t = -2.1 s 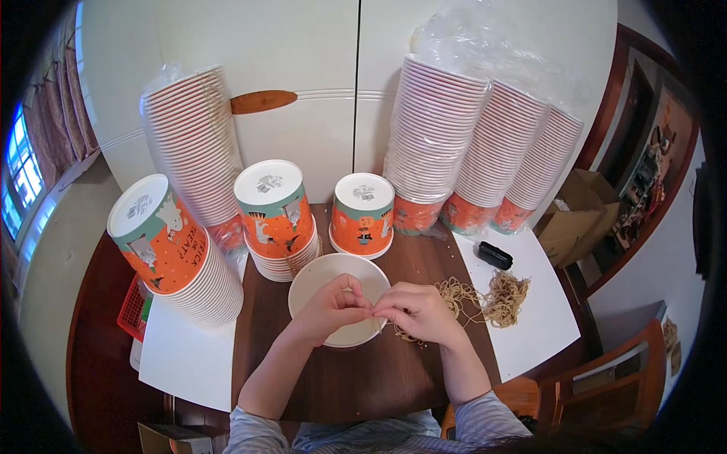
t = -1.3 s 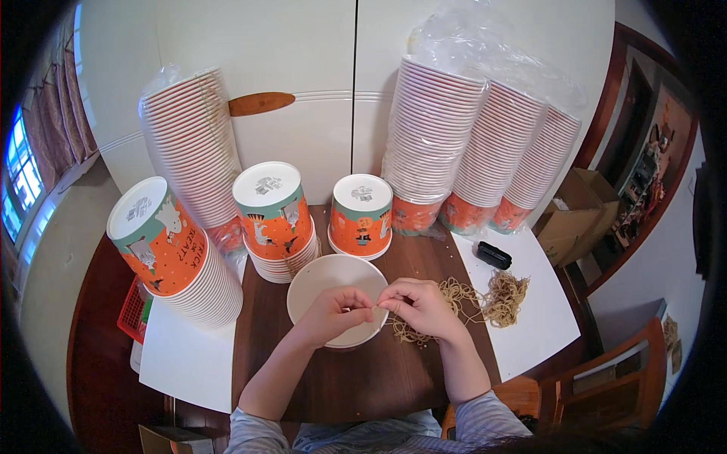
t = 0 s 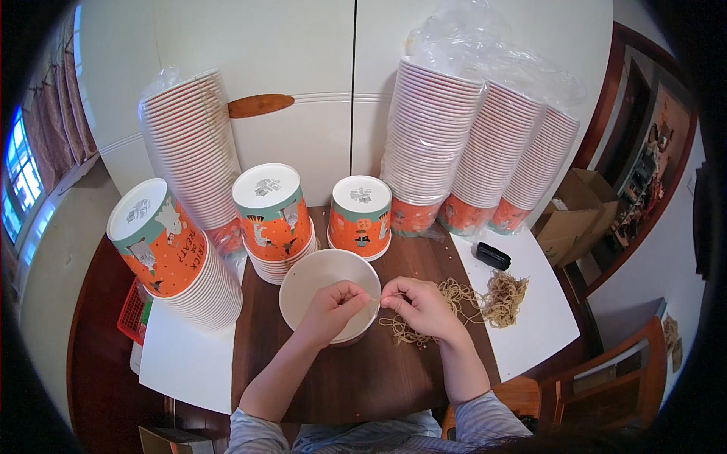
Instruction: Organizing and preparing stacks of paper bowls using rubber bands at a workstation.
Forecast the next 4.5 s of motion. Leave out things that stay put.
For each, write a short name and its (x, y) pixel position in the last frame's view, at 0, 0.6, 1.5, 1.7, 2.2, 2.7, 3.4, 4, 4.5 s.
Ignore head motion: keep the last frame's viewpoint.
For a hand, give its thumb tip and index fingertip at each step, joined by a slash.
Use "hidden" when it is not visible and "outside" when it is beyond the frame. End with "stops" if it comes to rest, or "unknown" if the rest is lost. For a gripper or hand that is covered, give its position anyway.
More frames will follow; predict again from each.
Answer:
orange paper bucket with white interior: (329, 295) (326, 292) (350, 288) (352, 289) (353, 288) (369, 288) (337, 299) (346, 303) (346, 303)
piece of tan twine: (376, 302) (376, 309) (406, 369) (406, 372) (406, 372) (411, 372) (369, 386) (361, 384) (371, 377)
left hand: (365, 298)/(366, 300) (367, 299)/(367, 301) (366, 334)/(364, 330) (368, 339)/(367, 334) (369, 339)/(368, 333) (358, 374)/(356, 370) (363, 384)/(372, 384) (361, 385)/(365, 384) (372, 380)/(377, 381)
right hand: (385, 300)/(386, 296) (380, 309)/(382, 310) (503, 417)/(491, 426) (507, 426)/(498, 431) (520, 422)/(507, 420) (516, 421)/(509, 421) outside (361, 426)/(355, 418) (354, 442)/(353, 444)

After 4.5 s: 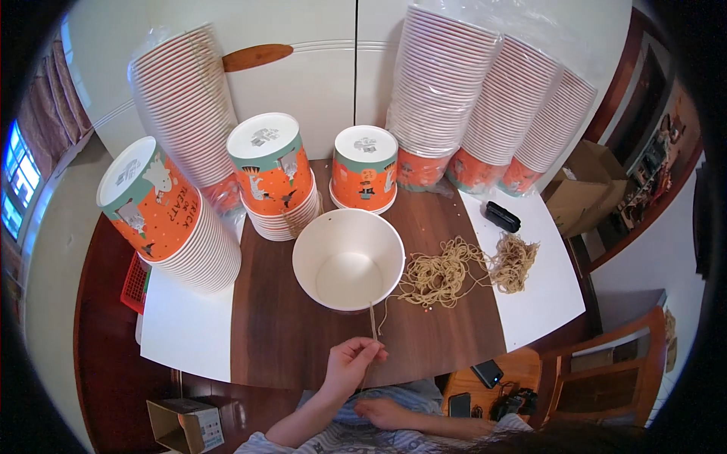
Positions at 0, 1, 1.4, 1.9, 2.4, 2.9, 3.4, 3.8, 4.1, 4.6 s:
orange paper bucket with white interior: (349, 260) (356, 260) (368, 264) (368, 263) (367, 264) (358, 267) (377, 272) stops
piece of tan twine: (374, 340) (361, 362) (360, 363) (358, 364) (376, 356) (403, 348) (396, 331) (369, 330) (351, 328) (321, 309)
left hand: (375, 344)/(380, 345) (364, 315)/(372, 312) (358, 320)/(368, 318) (358, 317)/(368, 316) (307, 297)/(307, 287) (353, 326)/(359, 318) (363, 337)/(370, 330) (361, 336)/(371, 337) (338, 324)/(348, 325) (310, 266)/(314, 277)
right hand: (356, 409)/(354, 411) (356, 418)/(348, 417) (355, 422)/(353, 422) (358, 419)/(353, 418) (382, 409)/(385, 407) (410, 412)/(401, 426) (444, 313)/(418, 314) (408, 344)/(366, 356) (377, 367)/(352, 350) (359, 322)/(347, 305)

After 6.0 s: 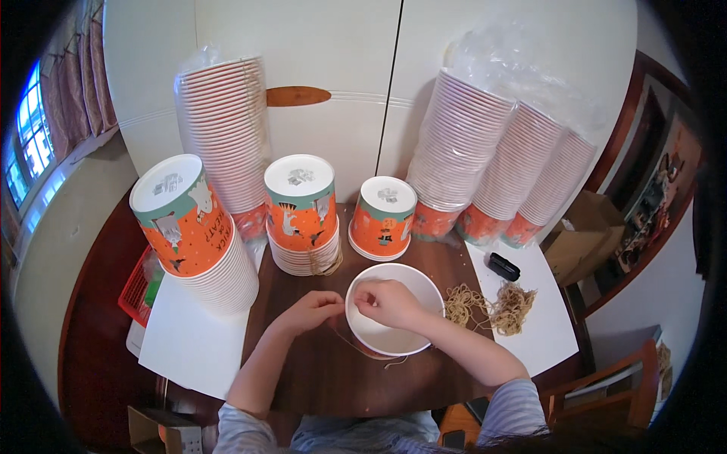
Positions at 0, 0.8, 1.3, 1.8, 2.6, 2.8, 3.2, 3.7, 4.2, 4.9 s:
piece of tan twine: (341, 335) (351, 308) (358, 312) (359, 313) (359, 311) (360, 307) (359, 305) (361, 315) (359, 300) (360, 303)
left hand: (343, 308)/(345, 315) (335, 314)/(356, 294) (339, 299)/(350, 281) (356, 308)/(355, 295) (357, 303)/(355, 298) (354, 317)/(351, 312) (353, 322)/(348, 318) (361, 287)/(360, 289) (355, 298)/(356, 291) (357, 303)/(360, 299)
right hand: (358, 306)/(360, 301) (366, 303)/(366, 298) (363, 299)/(361, 298) (365, 287)/(366, 287) (366, 286)/(365, 288) (368, 286)/(366, 288) (365, 290)/(364, 294) (357, 313)/(355, 315) (363, 296)/(358, 298) (366, 293)/(360, 296)

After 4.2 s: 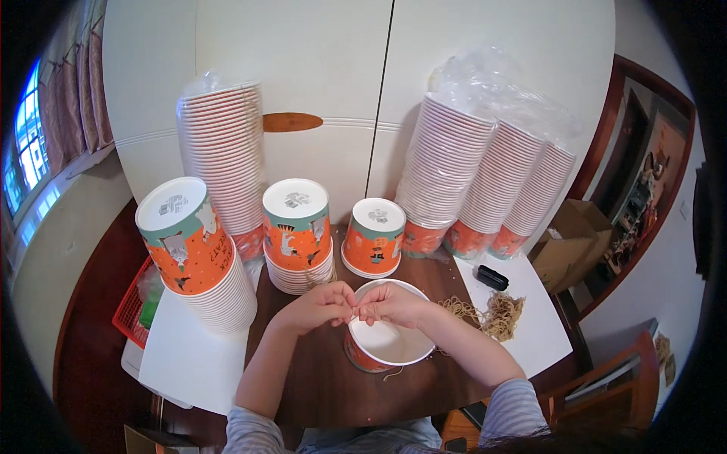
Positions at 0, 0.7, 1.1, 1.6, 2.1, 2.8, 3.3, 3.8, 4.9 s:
left hand: (352, 312)/(353, 306) (354, 317)/(357, 313) (352, 314)/(350, 310) (353, 318)/(352, 312) (343, 309)/(344, 310) (341, 307)/(340, 307) (334, 299)/(324, 295) (345, 311)/(341, 305) (343, 309)/(343, 308)
right hand: (359, 310)/(354, 312) (362, 307)/(356, 310) (362, 302)/(356, 306) (363, 293)/(356, 298) (355, 307)/(352, 308) (349, 312)/(349, 307) (349, 312)/(349, 307) (351, 313)/(351, 310) (353, 320)/(351, 318)

